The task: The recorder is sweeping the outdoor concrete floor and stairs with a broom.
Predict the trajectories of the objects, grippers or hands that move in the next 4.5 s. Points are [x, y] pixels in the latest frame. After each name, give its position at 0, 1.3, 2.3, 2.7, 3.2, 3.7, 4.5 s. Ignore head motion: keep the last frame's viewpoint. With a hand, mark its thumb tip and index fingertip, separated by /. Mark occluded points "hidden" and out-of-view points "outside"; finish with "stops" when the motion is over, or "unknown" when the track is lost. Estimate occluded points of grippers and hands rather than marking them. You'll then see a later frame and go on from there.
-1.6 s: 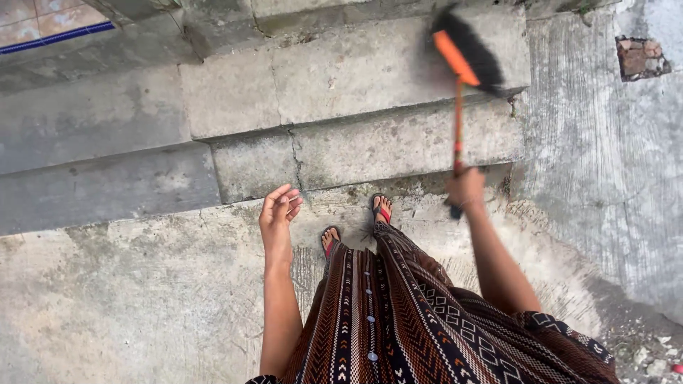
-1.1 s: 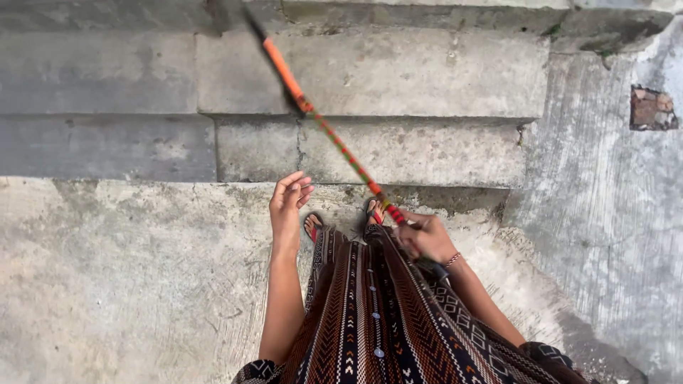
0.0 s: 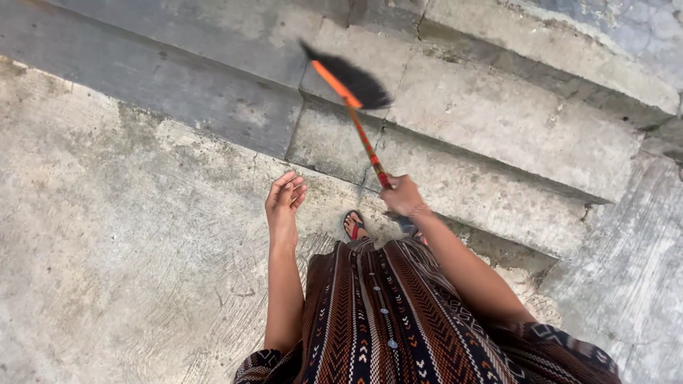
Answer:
orange broom with black bristles: [356, 122] [321, 187] [617, 307] [431, 252] [345, 207] [265, 203] [255, 98]
left hand: [289, 183]/[294, 174] [328, 209]/[332, 199] [403, 277]/[408, 266] [367, 299]/[369, 287] [294, 299]/[296, 287] [212, 271]/[217, 259] [143, 243]/[148, 233]
right hand: [385, 194]/[385, 180] [371, 251]/[365, 241] [562, 323]/[566, 326] [425, 301]/[425, 301] [382, 277]/[380, 257] [310, 243]/[311, 232] [269, 153]/[273, 155]

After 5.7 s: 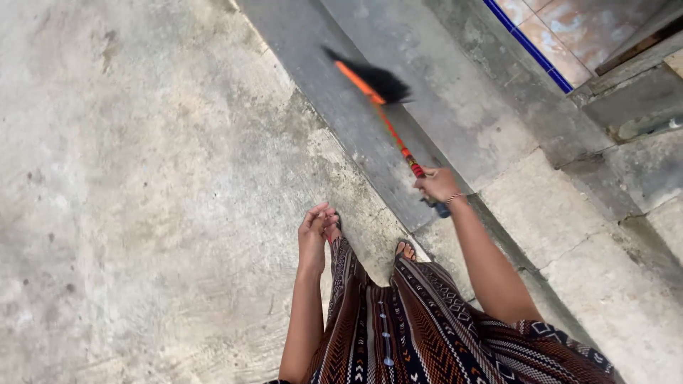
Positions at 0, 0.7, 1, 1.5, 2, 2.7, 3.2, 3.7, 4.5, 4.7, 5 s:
orange broom with black bristles: [386, 122] [482, 132] [455, 135] [373, 31] outside outside outside outside outside outside outside
left hand: [321, 212]/[326, 204] [239, 129]/[247, 123] [212, 110]/[220, 104] [172, 48]/[181, 46] outside outside outside outside outside outside outside
right hand: [415, 183]/[415, 168] [428, 187]/[430, 188] [423, 156]/[421, 162] [343, 71]/[349, 78] outside outside outside outside outside outside outside

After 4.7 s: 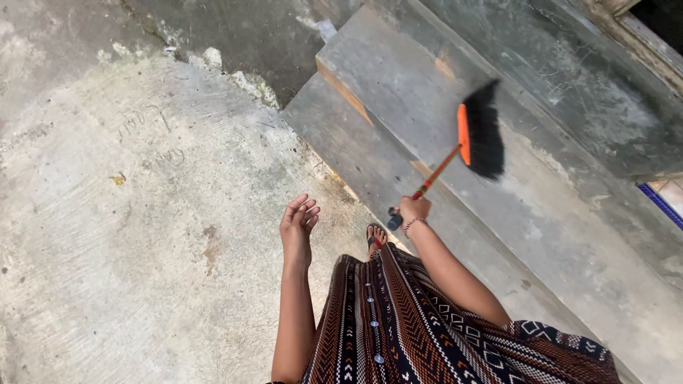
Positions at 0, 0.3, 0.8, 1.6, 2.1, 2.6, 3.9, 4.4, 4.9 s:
orange broom with black bristles: [449, 158] [388, 112] [412, 82] [284, 43] [340, 46] [232, 26] [442, 351] [419, 283] [261, 127]
left hand: [302, 206]/[306, 196] [302, 173]/[307, 163] [296, 106]/[303, 100] [254, 89]/[263, 85] [216, 103]/[224, 98] [226, 100]/[234, 96] [306, 219]/[316, 214] [274, 202]/[286, 197] [230, 141]/[241, 138]
right hand: [405, 196]/[407, 198] [381, 170]/[384, 165] [393, 178]/[400, 167] [296, 133]/[304, 123] [307, 93]/[311, 92] [259, 97]/[260, 95] outside/[398, 381] [372, 290]/[372, 296] [254, 186]/[262, 179]

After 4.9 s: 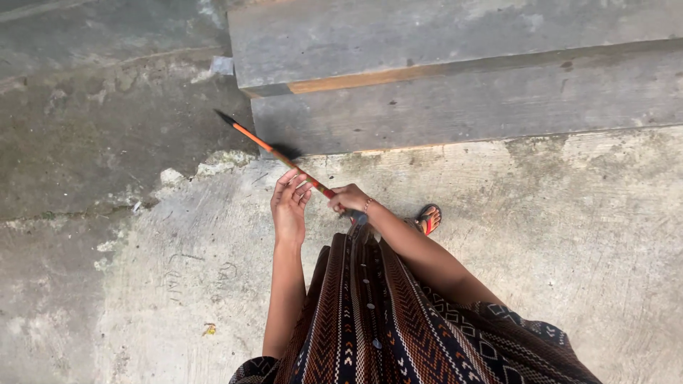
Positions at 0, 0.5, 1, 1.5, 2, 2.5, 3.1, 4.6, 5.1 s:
orange broom with black bristles: [285, 160] [341, 150] [478, 155] [322, 160] [272, 159] [506, 156] [537, 161] [600, 148] [645, 105]
left hand: [292, 182]/[294, 171] [268, 170]/[273, 161] [299, 156]/[304, 147] [270, 166]/[275, 156] [289, 161]/[294, 151] [385, 144]/[391, 135] [513, 143]/[516, 133] [630, 115]/[632, 108] outside
right hand: [329, 205]/[326, 196] [377, 177]/[372, 180] [447, 201]/[450, 197] [329, 214]/[330, 205] [322, 200]/[319, 197] [508, 194]/[504, 195] [530, 259]/[524, 251] [616, 225]/[599, 219] [642, 163]/[634, 166]

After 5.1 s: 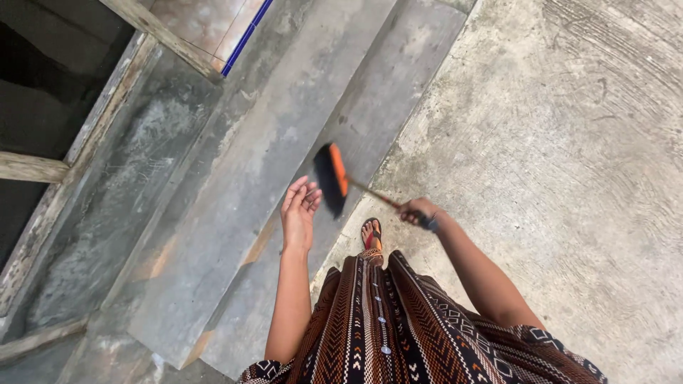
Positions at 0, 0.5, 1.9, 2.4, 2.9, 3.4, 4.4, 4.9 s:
orange broom with black bristles: [359, 185] [419, 97] [461, 49] [435, 79] [430, 78] outside outside outside
left hand: [303, 190]/[306, 179] [298, 162]/[302, 153] [356, 77]/[358, 72] [387, 52]/[388, 47] [386, 60]/[386, 55] [397, 58]/[397, 54] outside outside
right hand: [399, 211]/[399, 215] [409, 162]/[409, 160] [468, 88]/[467, 92] [499, 122]/[485, 126] [476, 99]/[473, 103] [504, 66]/[506, 61] [507, 3]/[502, 6] outside

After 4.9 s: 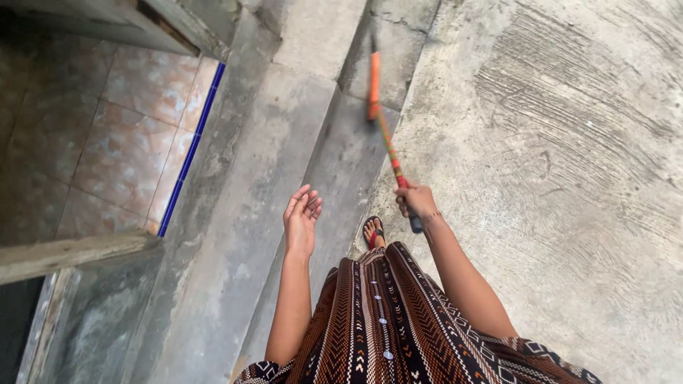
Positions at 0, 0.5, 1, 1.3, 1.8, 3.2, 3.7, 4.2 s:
orange broom with black bristles: [384, 128] [418, 136] [400, 97] [418, 80] [461, 21] [463, 5] outside outside
left hand: [305, 196]/[308, 187] [324, 169]/[328, 161] [343, 128]/[347, 121] [363, 89]/[364, 82] [403, 61]/[402, 57] outside outside [250, 11]/[243, 10]
right hand: [397, 190]/[396, 184] [419, 189]/[419, 186] [439, 148]/[435, 144] [457, 112]/[453, 114] [484, 88]/[480, 83] [493, 36]/[487, 42] outside outside

